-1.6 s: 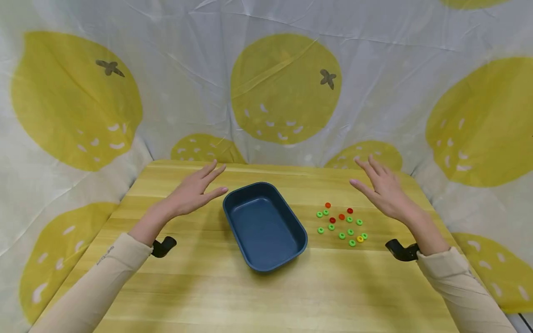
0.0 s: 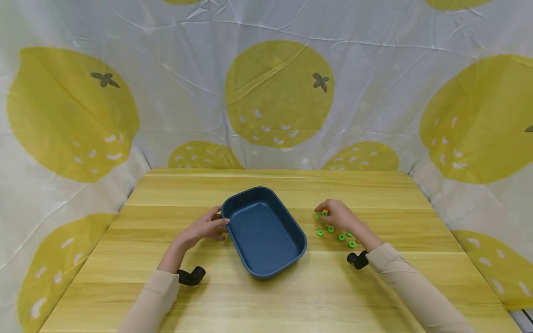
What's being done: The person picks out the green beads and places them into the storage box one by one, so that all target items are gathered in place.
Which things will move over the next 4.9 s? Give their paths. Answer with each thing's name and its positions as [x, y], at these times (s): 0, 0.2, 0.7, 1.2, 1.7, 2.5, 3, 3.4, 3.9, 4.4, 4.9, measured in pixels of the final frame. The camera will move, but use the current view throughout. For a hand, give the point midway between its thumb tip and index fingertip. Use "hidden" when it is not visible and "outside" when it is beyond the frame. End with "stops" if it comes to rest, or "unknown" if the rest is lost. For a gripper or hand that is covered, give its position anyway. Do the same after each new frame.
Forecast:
green ring bead: [317, 216] [317, 216] [317, 216] [295, 190] [246, 201] [241, 218] stops
right hand: [312, 216] [311, 218] [311, 218] [286, 193] [237, 203] [232, 220] [236, 200] [265, 186] [306, 197] [321, 211] [319, 214]

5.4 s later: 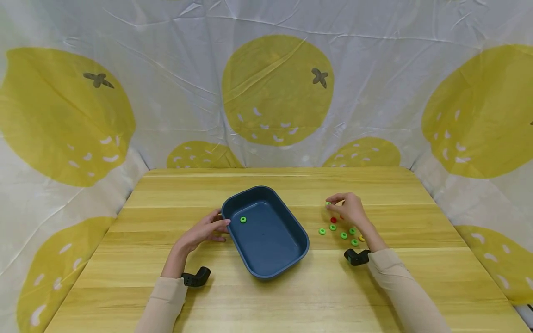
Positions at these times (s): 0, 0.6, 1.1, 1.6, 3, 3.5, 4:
green ring bead: [328, 204] [303, 182] [258, 193] [252, 214] stops
right hand: [322, 205] [296, 183] [250, 194] [243, 213] [259, 195] [297, 198] [313, 223]

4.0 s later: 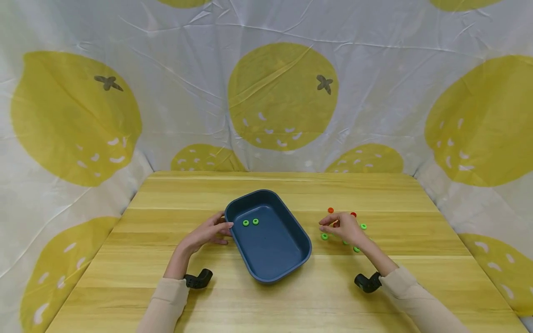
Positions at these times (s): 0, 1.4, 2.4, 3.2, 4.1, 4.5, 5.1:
green ring bead: [325, 236] [299, 198] [248, 205] [251, 216] stops
right hand: [315, 227] [291, 200] [239, 206] [242, 216] [249, 197] [273, 193] [310, 207]

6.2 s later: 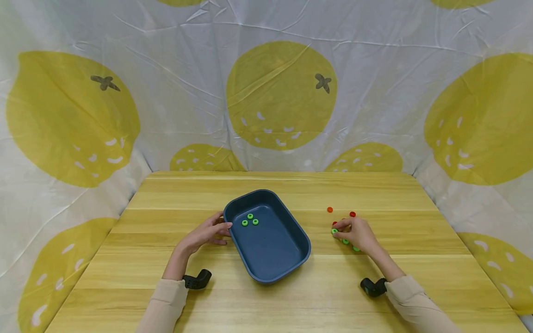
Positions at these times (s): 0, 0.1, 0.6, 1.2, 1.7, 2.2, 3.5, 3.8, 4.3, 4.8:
green ring bead: [335, 231] [335, 231] [331, 217] [304, 196] [270, 195] [247, 216] [248, 230] stops
right hand: [329, 233] [329, 233] [326, 219] [299, 198] [263, 196] [240, 217] [238, 225] [237, 216] [248, 203] [286, 202]

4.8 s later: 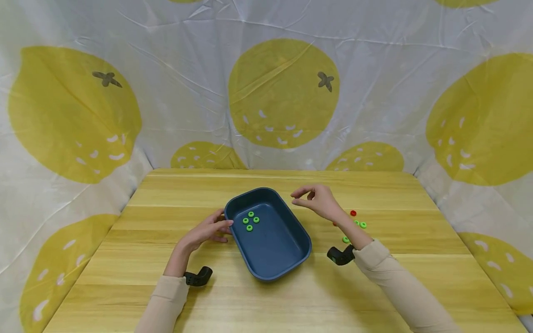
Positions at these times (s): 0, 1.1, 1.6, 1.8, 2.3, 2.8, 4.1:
green ring bead: [345, 239] [345, 238] [345, 234] [342, 227] [318, 211] [291, 201] hidden
right hand: [287, 200] [338, 239] [338, 236] [335, 230] [310, 214] [282, 204] [242, 231]

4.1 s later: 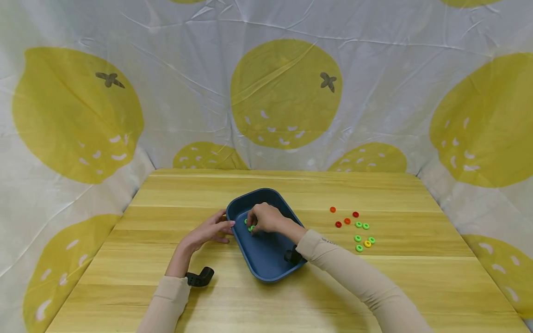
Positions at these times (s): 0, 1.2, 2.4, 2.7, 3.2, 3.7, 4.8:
green ring bead: [358, 238] [358, 238] [358, 238] [358, 238] [358, 238] [359, 236] [333, 203]
right hand: [244, 231] [253, 208] [330, 214] [344, 225] [351, 234] [351, 238] [325, 206]

